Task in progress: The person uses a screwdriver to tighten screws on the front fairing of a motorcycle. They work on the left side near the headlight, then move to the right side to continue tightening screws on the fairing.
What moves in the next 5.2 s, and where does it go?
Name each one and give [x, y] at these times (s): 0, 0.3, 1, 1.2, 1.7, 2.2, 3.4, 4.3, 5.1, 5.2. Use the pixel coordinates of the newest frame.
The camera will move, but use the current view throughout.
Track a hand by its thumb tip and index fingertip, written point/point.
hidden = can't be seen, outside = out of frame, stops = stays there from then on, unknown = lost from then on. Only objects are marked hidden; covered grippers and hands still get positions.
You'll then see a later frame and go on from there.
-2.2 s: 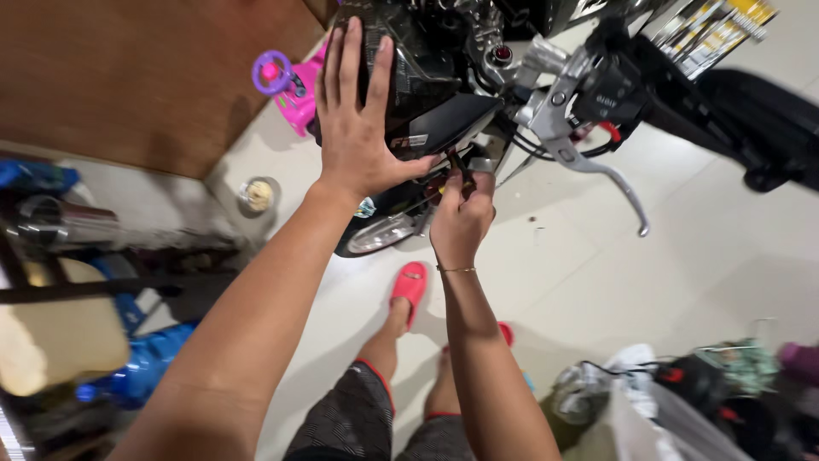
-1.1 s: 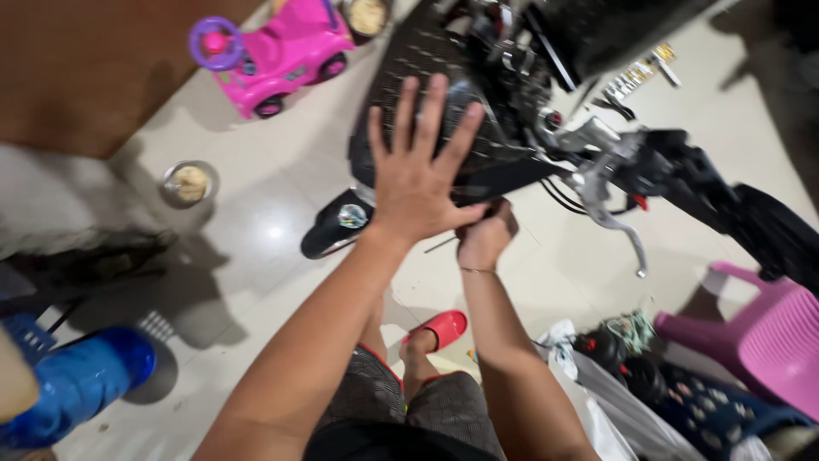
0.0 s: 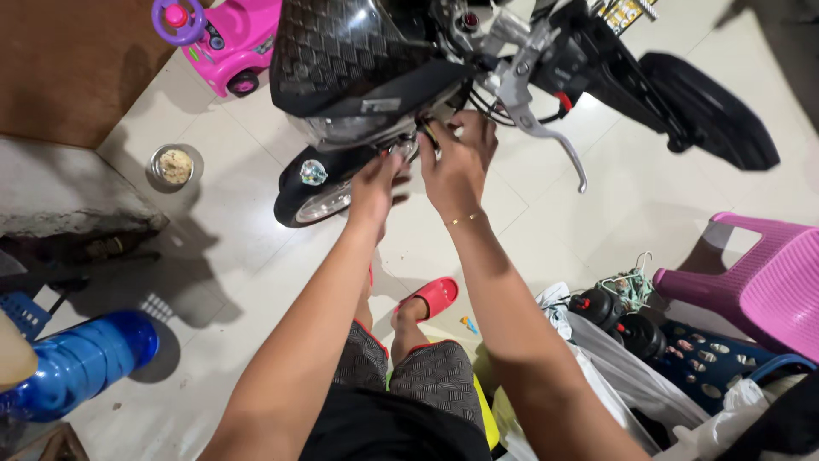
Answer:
black and yellow T-handle screwdriver: [426, 136] [440, 150] [464, 187] [458, 189] stops
left hand: [393, 159]/[402, 162] [422, 126]/[441, 128] [439, 133]/[444, 129] [440, 135]/[442, 135] [440, 129]/[448, 130] [433, 136]/[439, 127] [438, 132]/[447, 131] [436, 144]/[444, 152] [430, 145]/[449, 139] [429, 139]/[440, 135]
right hand: [420, 138]/[427, 121] [443, 163]/[447, 142] [487, 192]/[467, 189] [479, 200]/[461, 200] [484, 197]/[463, 195] [476, 203]/[455, 194] [477, 201]/[457, 197] [457, 206]/[462, 180] [465, 198]/[452, 189] [465, 211]/[458, 188]

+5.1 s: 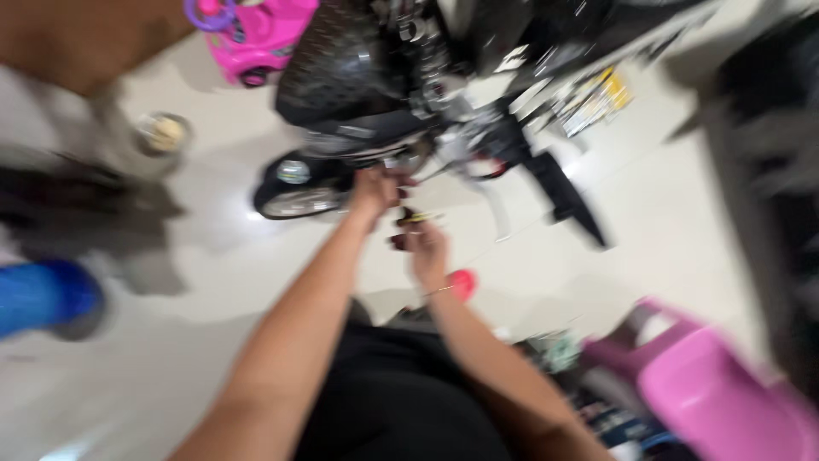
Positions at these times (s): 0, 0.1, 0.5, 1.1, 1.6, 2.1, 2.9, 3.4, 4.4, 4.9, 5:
left hand: [396, 172]/[413, 170] [396, 166]/[406, 166] [403, 183]/[397, 183] [404, 179]/[413, 184] [401, 186]/[393, 184] [400, 186]/[405, 186] [407, 182]/[407, 180] [402, 186]/[396, 186] [400, 182]/[405, 179] [396, 176]/[403, 174] [398, 183]/[394, 182]
right hand: [411, 220]/[404, 211] [410, 231]/[408, 211] [424, 228]/[405, 202] [419, 217]/[415, 223] [417, 230]/[426, 212] [397, 229]/[405, 227] [437, 209]/[412, 227] [401, 217]/[400, 208] [422, 221]/[424, 194] [394, 224]/[405, 220] [393, 222]/[395, 210]

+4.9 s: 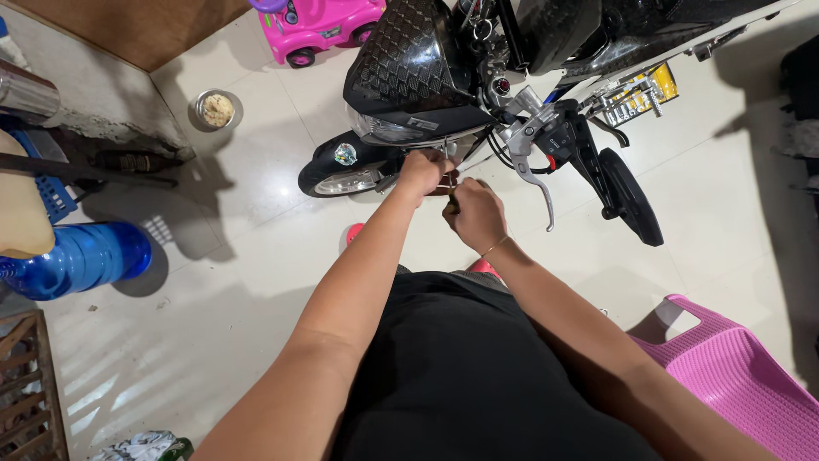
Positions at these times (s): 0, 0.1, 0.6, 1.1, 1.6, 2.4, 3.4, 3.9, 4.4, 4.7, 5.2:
black and yellow T-handle screwdriver: [453, 187] [449, 192] [460, 195] [456, 186] [453, 193] [455, 201] [455, 197] [464, 195] [466, 198] [463, 196] [461, 193]
left hand: [450, 163]/[456, 162] [451, 170]/[446, 169] [450, 165]/[458, 163] [451, 169]/[448, 165] [443, 161]/[453, 161] [451, 173]/[447, 173] [454, 173]/[457, 174] [453, 166]/[457, 164] [452, 181]/[445, 178] [456, 177]/[460, 175] [455, 176]/[448, 172]
right hand: [447, 208]/[457, 205] [447, 206]/[451, 196] [470, 207]/[446, 216] [456, 206]/[457, 196] [475, 195]/[448, 216] [448, 219]/[467, 204] [474, 224]/[492, 195] [457, 210]/[463, 217] [463, 216]/[480, 198] [478, 202]/[454, 211] [462, 209]/[471, 197]

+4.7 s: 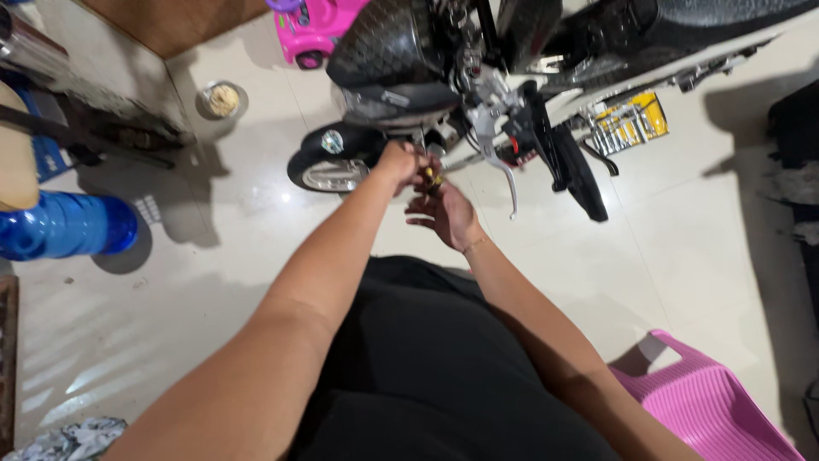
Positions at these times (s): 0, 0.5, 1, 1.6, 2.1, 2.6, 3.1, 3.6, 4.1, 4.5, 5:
left hand: [428, 159]/[432, 158] [426, 157]/[421, 154] [423, 153]/[429, 153] [427, 160]/[425, 155] [426, 157]/[432, 155] [426, 152]/[432, 151] [422, 157]/[419, 151] [423, 151]/[433, 152] [420, 151]/[419, 151] [427, 142]/[435, 148] [419, 152]/[424, 151]
right hand: [443, 180]/[420, 188] [427, 186]/[435, 173] [462, 172]/[429, 188] [420, 189]/[434, 163] [420, 197]/[431, 196] [417, 189]/[419, 195] [409, 196]/[424, 184] [409, 187]/[407, 188] [415, 200]/[429, 177] [423, 186]/[422, 194] [426, 186]/[448, 163]

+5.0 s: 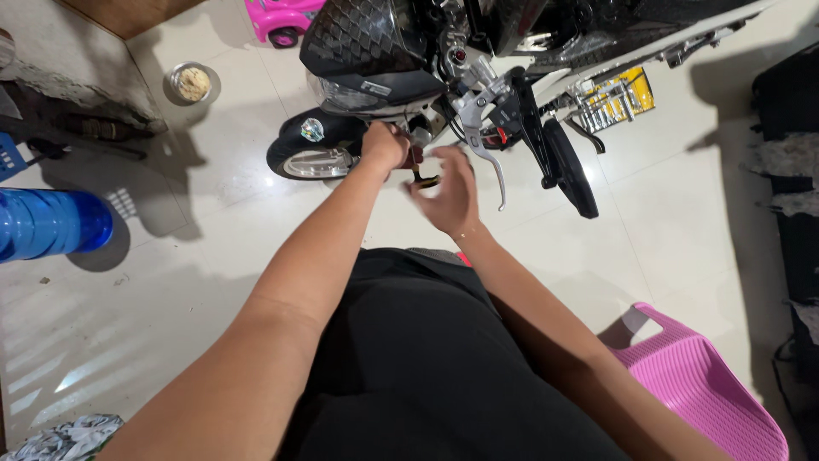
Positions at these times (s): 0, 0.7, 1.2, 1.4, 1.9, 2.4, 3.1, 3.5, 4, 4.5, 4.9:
left hand: [403, 146]/[409, 144] [410, 150]/[414, 146] [412, 146]/[419, 143] [410, 142]/[422, 141] [409, 147]/[415, 148] [411, 144]/[423, 141] [415, 136]/[422, 141] [415, 136]/[411, 140] [413, 128]/[422, 135] [408, 128]/[420, 135] [416, 129]/[418, 135]
right hand: [412, 185]/[434, 160] [419, 184]/[425, 177] [436, 174]/[410, 189] [412, 181]/[413, 189] [421, 170]/[439, 158] [411, 180]/[409, 179] [459, 170]/[424, 189] [421, 186]/[429, 176] [428, 174]/[426, 180] [411, 186]/[422, 177] [420, 189]/[421, 176]

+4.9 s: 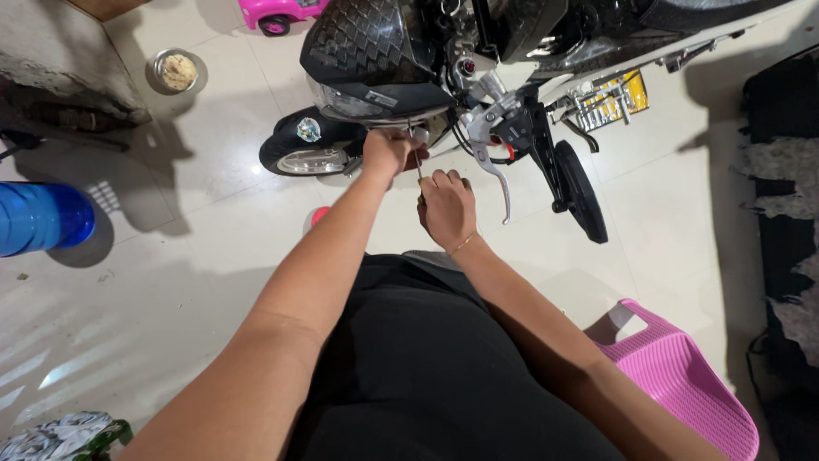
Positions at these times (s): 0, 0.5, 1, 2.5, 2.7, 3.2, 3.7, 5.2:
black and yellow T-handle screwdriver: [421, 182] [427, 184] [406, 191] hidden hidden hidden hidden [270, 139]
small screw: hidden hidden hidden [445, 132] [522, 120] [675, 54] [603, 10] hidden
left hand: [419, 137]/[421, 142] [413, 133]/[425, 137] [409, 137]/[414, 140] [442, 134]/[440, 137] [522, 113]/[516, 117] [712, 18]/[710, 20] outside [213, 129]/[232, 147]
right hand: [424, 201]/[426, 189] [424, 194]/[415, 190] [398, 205]/[416, 163] [438, 152]/[448, 131] [511, 148]/[527, 132] [684, 59]/[689, 58] [604, 17]/[612, 14] [287, 136]/[284, 118]

